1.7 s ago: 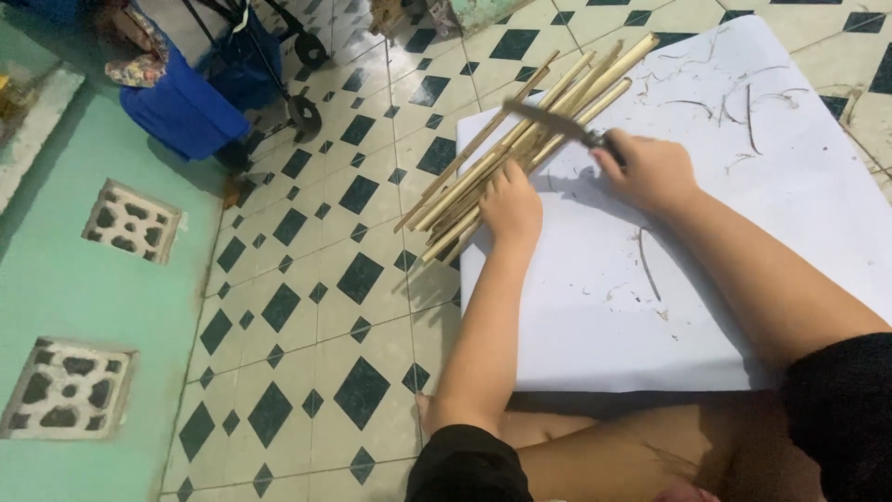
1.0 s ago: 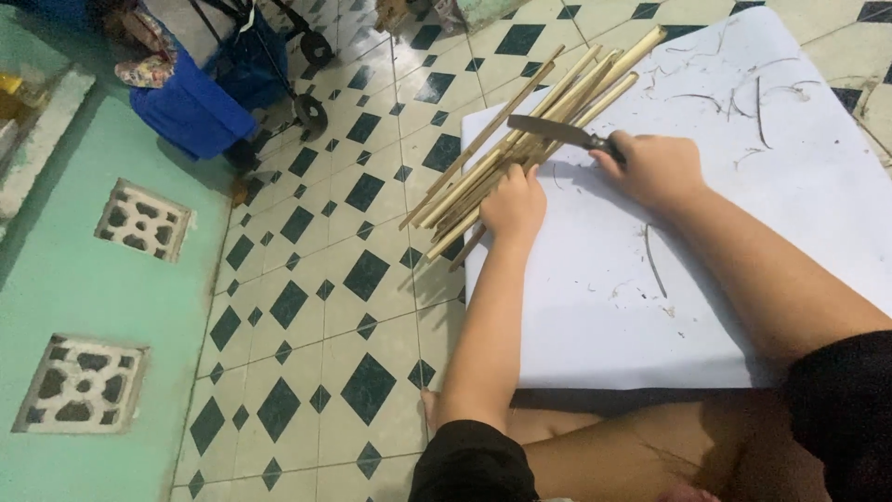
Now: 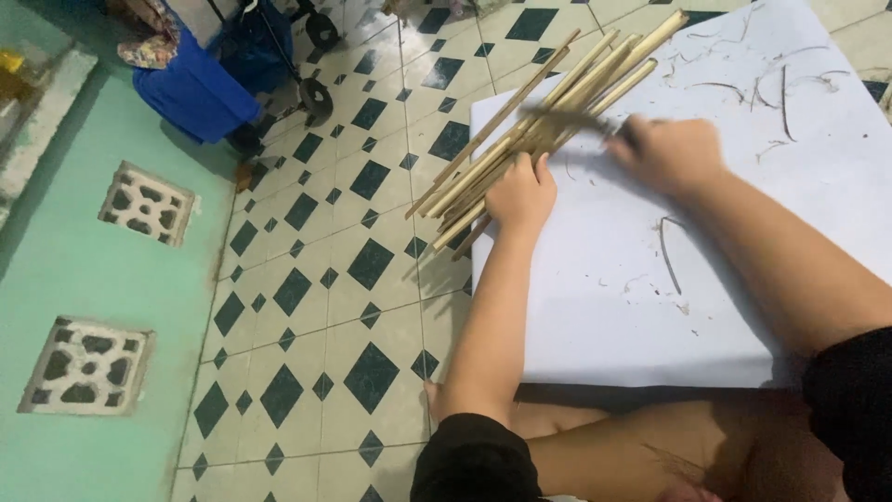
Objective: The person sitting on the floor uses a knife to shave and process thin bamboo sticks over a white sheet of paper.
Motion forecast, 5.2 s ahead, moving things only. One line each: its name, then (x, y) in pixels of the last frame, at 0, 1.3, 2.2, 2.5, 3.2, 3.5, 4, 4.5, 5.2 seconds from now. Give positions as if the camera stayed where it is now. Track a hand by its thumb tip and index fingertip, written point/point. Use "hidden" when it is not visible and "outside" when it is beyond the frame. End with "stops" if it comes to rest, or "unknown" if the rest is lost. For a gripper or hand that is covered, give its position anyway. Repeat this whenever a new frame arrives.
black-handled knife: (581, 123) (617, 81) (626, 70) (615, 78) (587, 108) (583, 109) (578, 124) (611, 82) (572, 128)
right hand: (610, 145)/(641, 139) (641, 116)/(664, 113) (649, 100)/(667, 100) (642, 113)/(650, 94) (625, 126)/(629, 115) (622, 127)/(631, 113) (617, 141)/(621, 126) (637, 116)/(651, 108) (617, 147)/(624, 130)

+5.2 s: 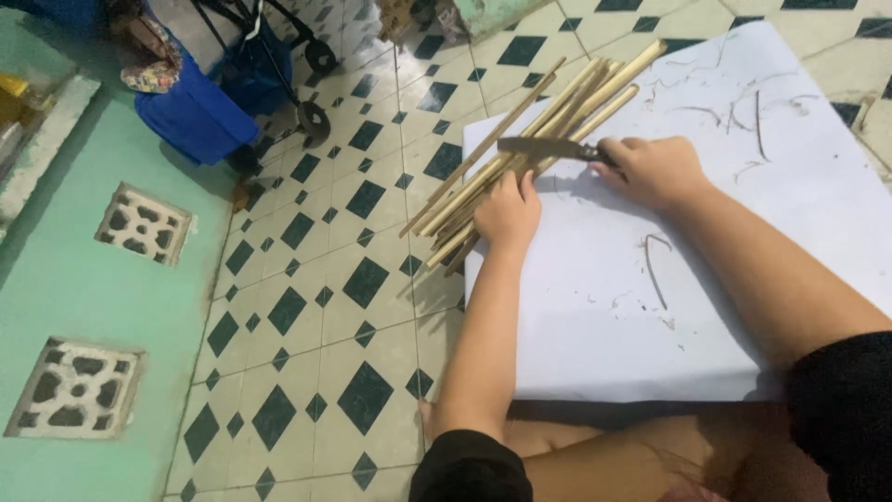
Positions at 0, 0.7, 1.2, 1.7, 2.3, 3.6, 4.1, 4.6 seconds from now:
black-handled knife: (560, 149) (592, 108) (576, 126) (603, 94) (599, 96) (675, 174) (661, 187) (692, 145)
flat brown bamboo strip: (525, 172) (526, 170) (527, 169) (526, 169) (529, 170) (553, 194) (548, 202) (566, 206)
left hand: (528, 174)/(516, 193) (527, 175)/(516, 193) (528, 174)/(517, 192) (527, 174)/(516, 192) (528, 175)/(517, 191) (552, 207)/(536, 212) (547, 215)/(525, 225) (576, 211)/(553, 217)
right hand: (603, 167)/(609, 151) (620, 142)/(633, 126) (611, 155)/(614, 127) (626, 132)/(636, 113) (623, 134)/(637, 129) (703, 208)/(716, 183) (691, 219)/(703, 205) (714, 173)/(706, 166)

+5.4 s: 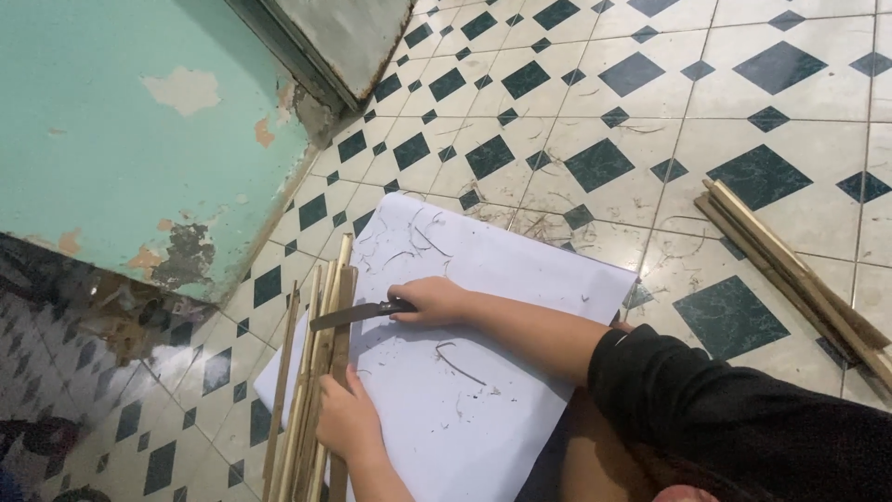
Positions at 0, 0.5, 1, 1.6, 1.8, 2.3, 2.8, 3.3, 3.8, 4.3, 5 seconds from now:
black-handled knife: (362, 312) (363, 308) (362, 321) (354, 327) (362, 278) (350, 319) (352, 295) (354, 288) (345, 327) (356, 299) (359, 303)
flat brown bamboo strip: (339, 376) (339, 376) (340, 379) (343, 380) (344, 383) (340, 382) (341, 380) (342, 377) (343, 376) (344, 369) (351, 348)
left hand: (351, 368)/(337, 389) (350, 369)/(336, 387) (351, 368)/(336, 385) (354, 366)/(341, 387) (354, 365)/(339, 382) (350, 364)/(332, 383) (354, 363)/(341, 377) (349, 363)/(335, 376) (353, 361)/(337, 373) (355, 358)/(346, 371) (358, 349)/(348, 358)
right hand: (397, 318)/(400, 305) (394, 315)/(403, 303) (391, 323)/(402, 308) (387, 329)/(398, 319) (388, 290)/(400, 290) (384, 321)/(391, 308) (383, 300)/(393, 297) (381, 302)/(390, 297) (378, 326)/(388, 316) (381, 304)/(391, 303) (388, 309)/(397, 301)

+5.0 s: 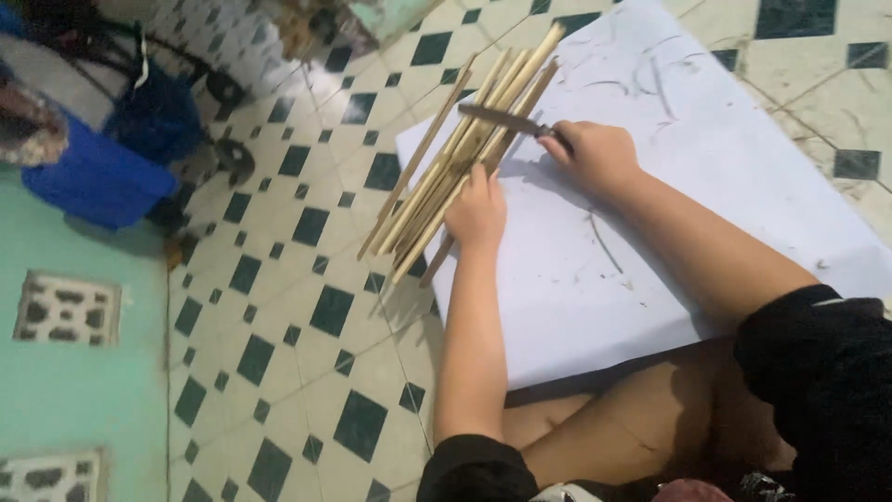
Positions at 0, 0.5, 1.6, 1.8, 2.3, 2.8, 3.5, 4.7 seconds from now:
black-handled knife: (517, 123) (541, 99) (523, 118) (516, 129) (558, 77) (513, 118) (541, 86) (516, 114)
right hand: (547, 142)/(557, 139) (567, 120)/(587, 125) (557, 138)/(566, 133) (549, 149)/(562, 150) (575, 105)/(601, 111) (547, 141)/(559, 130) (567, 112)/(580, 116) (548, 138)/(561, 130)

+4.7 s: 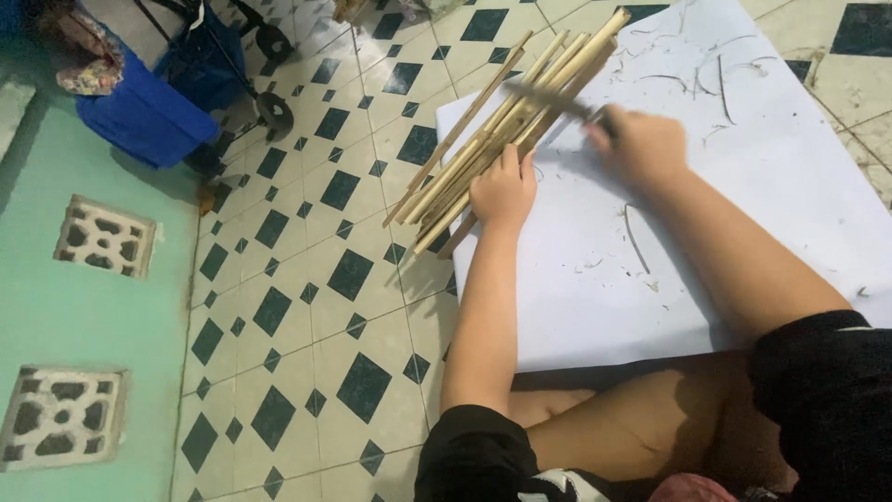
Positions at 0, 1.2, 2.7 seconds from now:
black-handled knife: (562, 103) (580, 82) (580, 84)
right hand: (593, 132)/(607, 125) (607, 113)/(620, 110) (604, 115)/(616, 113)

